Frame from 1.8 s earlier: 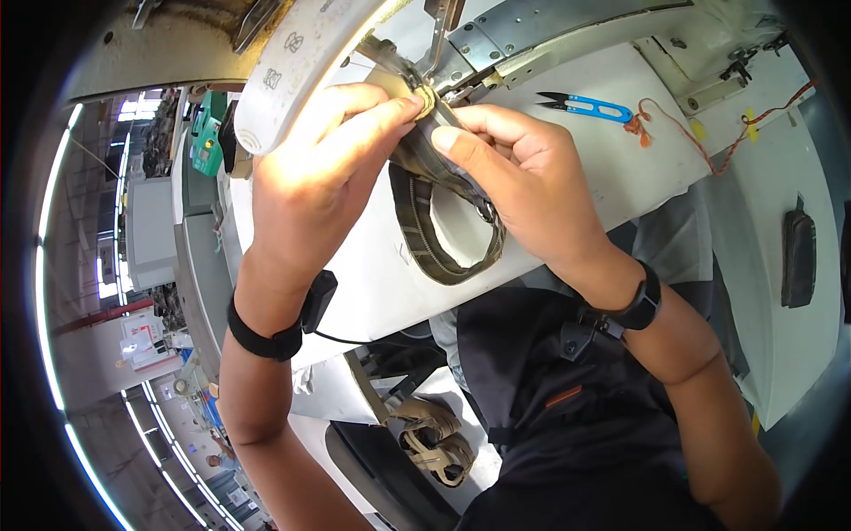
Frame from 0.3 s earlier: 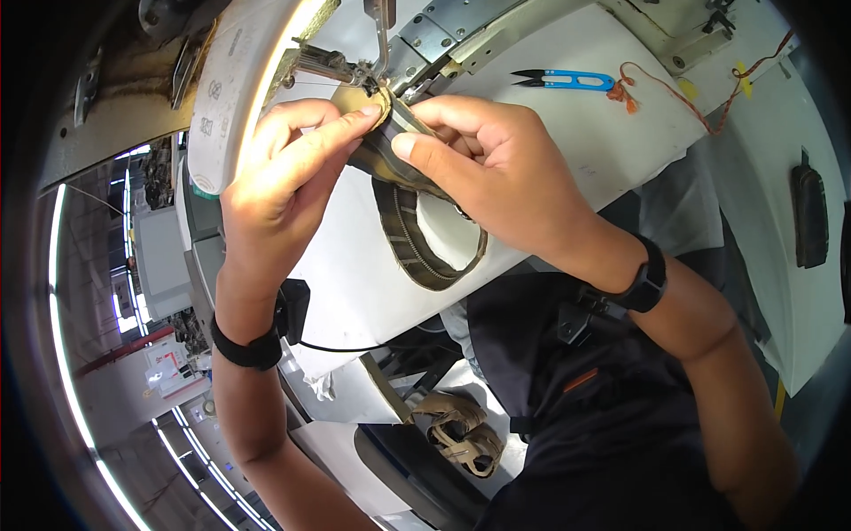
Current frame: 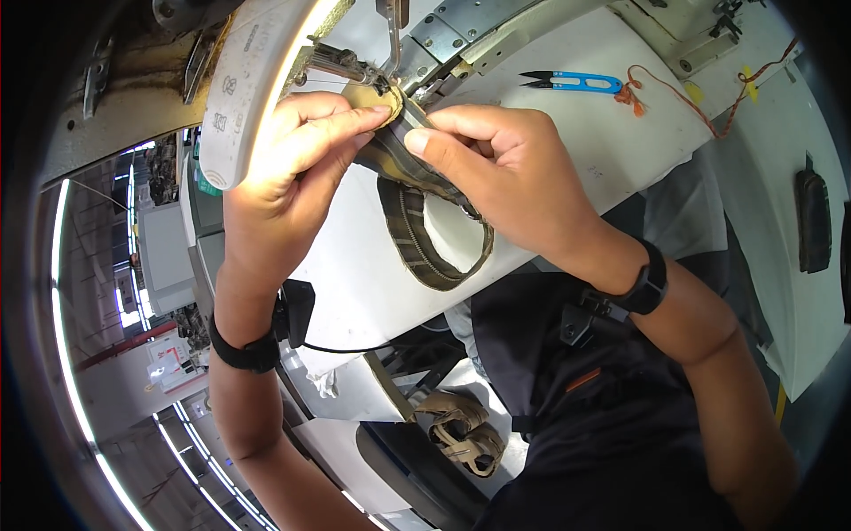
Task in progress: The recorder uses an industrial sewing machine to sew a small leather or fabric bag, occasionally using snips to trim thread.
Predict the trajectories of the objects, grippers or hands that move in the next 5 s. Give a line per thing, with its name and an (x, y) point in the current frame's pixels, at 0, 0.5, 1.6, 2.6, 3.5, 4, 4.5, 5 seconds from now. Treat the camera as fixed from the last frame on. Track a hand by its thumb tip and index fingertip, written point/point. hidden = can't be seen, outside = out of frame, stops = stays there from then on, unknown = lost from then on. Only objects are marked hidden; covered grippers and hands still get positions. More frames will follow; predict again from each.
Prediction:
khaki fabric zip pouch: (415, 179) (414, 182) (407, 162) (427, 188) (420, 190) (412, 177) (406, 168) (413, 168)
left hand: (360, 142)/(381, 112) (368, 133)/(378, 107) (412, 176)/(398, 130) (407, 154)/(391, 132) (396, 154)/(380, 130) (414, 162)/(397, 137) (413, 182)/(409, 139) (402, 150)/(394, 107)
right hand: (414, 147)/(419, 154) (415, 135)/(413, 138) (450, 162)/(446, 152) (460, 167)/(443, 137) (447, 156)/(428, 136) (447, 151)/(440, 145) (445, 164)/(423, 149) (428, 143)/(412, 136)

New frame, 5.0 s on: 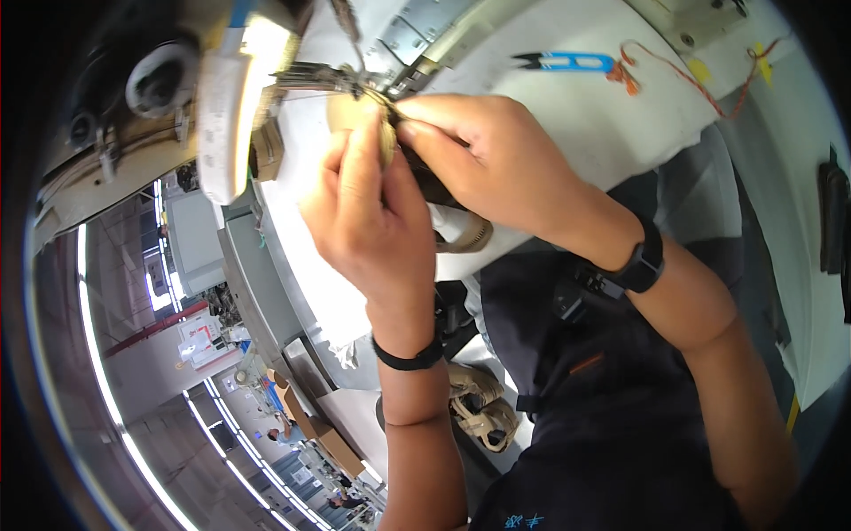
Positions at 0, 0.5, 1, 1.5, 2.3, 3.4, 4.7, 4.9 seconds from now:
khaki fabric zip pouch: (399, 157) (407, 167) (387, 168) (387, 151) (396, 152) (392, 161) (389, 181) (384, 187)
left hand: (388, 141)/(373, 104) (378, 128)/(374, 121) (365, 143)/(352, 119) (389, 139)/(372, 127) (382, 131)/(376, 99) (372, 117)/(361, 104) (338, 138)/(364, 102) (341, 134)/(365, 102)
right hand: (412, 132)/(400, 125) (413, 136)/(402, 129) (415, 140)/(399, 126) (418, 146)/(399, 126) (407, 126)/(390, 115) (399, 117)/(401, 120) (392, 127)/(407, 136) (401, 123)/(396, 120)

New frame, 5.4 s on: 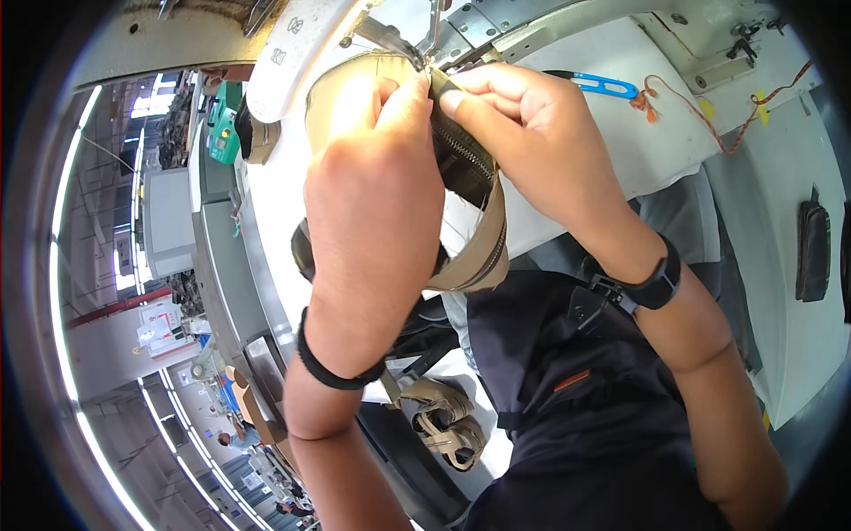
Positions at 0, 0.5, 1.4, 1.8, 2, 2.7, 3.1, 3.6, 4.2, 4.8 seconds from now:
khaki fabric zip pouch: (412, 166) (416, 153) (416, 168) (408, 137) (408, 112) (401, 91) (432, 110) (422, 110) (407, 137) (411, 144)
left hand: (415, 117)/(423, 82) (480, 153)/(451, 98) (520, 211)/(516, 180) (490, 164)/(483, 137) (468, 135)/(460, 113) (452, 109)/(442, 84) (448, 132)/(443, 105) (423, 109)/(408, 86) (387, 117)/(406, 81) (392, 113)/(417, 87)
right hand: (451, 107)/(443, 109) (465, 115)/(442, 107) (529, 200)/(500, 170) (506, 158)/(472, 134) (483, 133)/(453, 124) (460, 115)/(436, 101) (469, 138)/(457, 116) (444, 113)/(438, 98) (429, 110)/(468, 128) (447, 121)/(446, 102)

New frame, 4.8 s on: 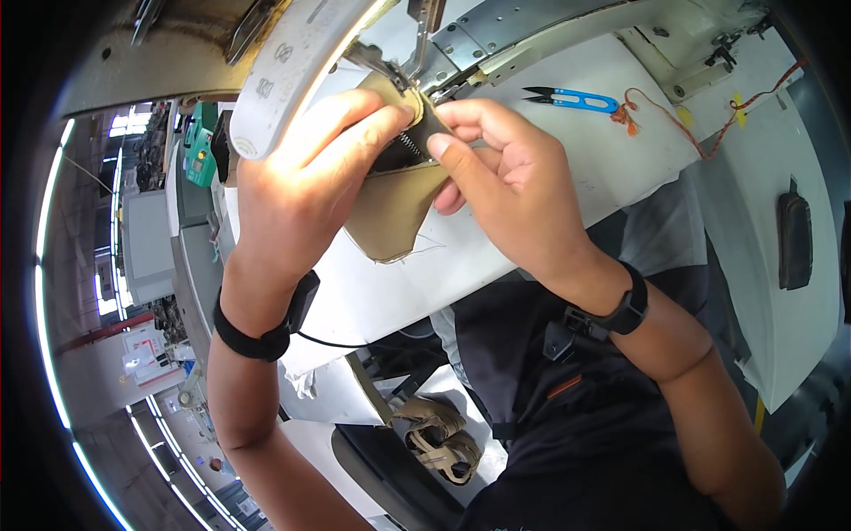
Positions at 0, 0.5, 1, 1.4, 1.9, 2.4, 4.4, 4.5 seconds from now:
khaki fabric zip pouch: (395, 170) (394, 175) (383, 165) (397, 170) (383, 172) (385, 172) (424, 177) (424, 177)
left hand: (375, 139)/(400, 111) (394, 130)/(405, 107) (328, 137)/(344, 110) (381, 128)/(378, 105) (362, 139)/(389, 106) (365, 135)/(398, 102) (399, 127)/(400, 102) (396, 129)/(396, 105)
right hand: (431, 145)/(429, 125) (422, 129)/(423, 120) (417, 131)/(424, 116) (428, 162)/(440, 98) (415, 133)/(440, 125) (411, 149)/(439, 155) (450, 163)/(446, 167) (448, 161)/(446, 166)

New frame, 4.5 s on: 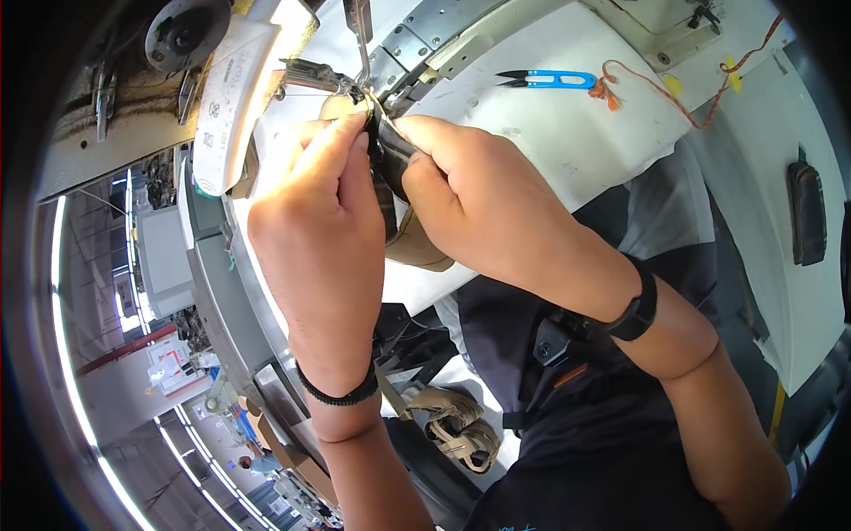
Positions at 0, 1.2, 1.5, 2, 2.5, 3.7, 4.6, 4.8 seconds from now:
khaki fabric zip pouch: (392, 179) (379, 190) (380, 191) (373, 190) (387, 175) stops
left hand: (356, 138)/(355, 114) (343, 153)/(350, 121) (345, 133)/(350, 107) (341, 134)/(340, 117) (363, 137)/(361, 115) (370, 139)/(364, 113) (387, 179)/(383, 144) (386, 170)/(382, 140)
right hand: (415, 160)/(416, 165) (409, 159)/(393, 138) (400, 152)/(383, 139) (408, 162)/(400, 160) (421, 150)/(422, 135) (391, 146)/(374, 145) (427, 174)/(400, 163) (420, 160)/(397, 142)

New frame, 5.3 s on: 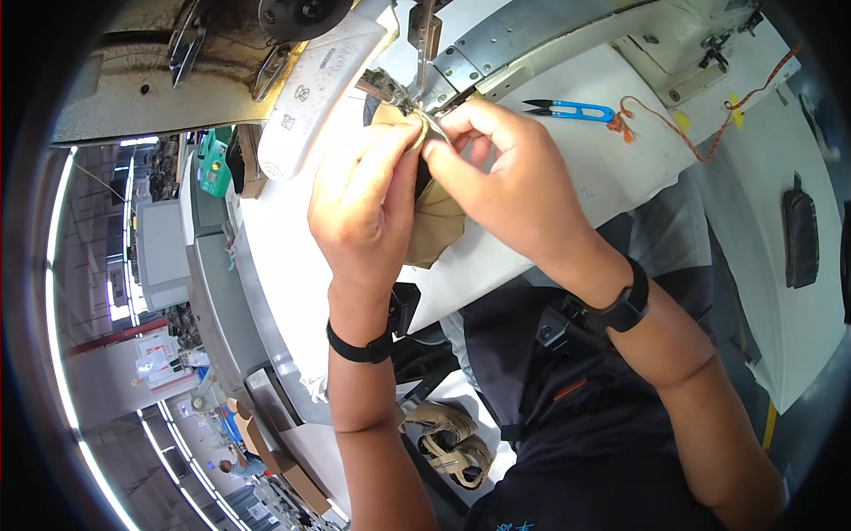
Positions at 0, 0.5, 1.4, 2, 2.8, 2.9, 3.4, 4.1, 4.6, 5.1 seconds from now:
khaki fabric zip pouch: (415, 179) (407, 181) (406, 205) (412, 200) (400, 188) (399, 186) (394, 212) (402, 218) (408, 220) (417, 213)
left hand: (410, 150)/(411, 129) (387, 171)/(404, 141) (386, 156)/(399, 126) (397, 150)/(402, 128) (432, 158)/(418, 139) (435, 199)/(428, 174) (349, 224)/(360, 205) (359, 246)/(365, 220) (369, 251)/(375, 226) (376, 256)/(384, 226)
right hand: (435, 150)/(442, 133) (437, 162)/(443, 155) (427, 145)/(435, 156) (433, 142)/(445, 167) (433, 138)/(415, 161) (422, 153)/(410, 167) (439, 171)/(432, 149) (438, 174)/(427, 179) (426, 150)/(421, 152) (446, 154)/(422, 152)

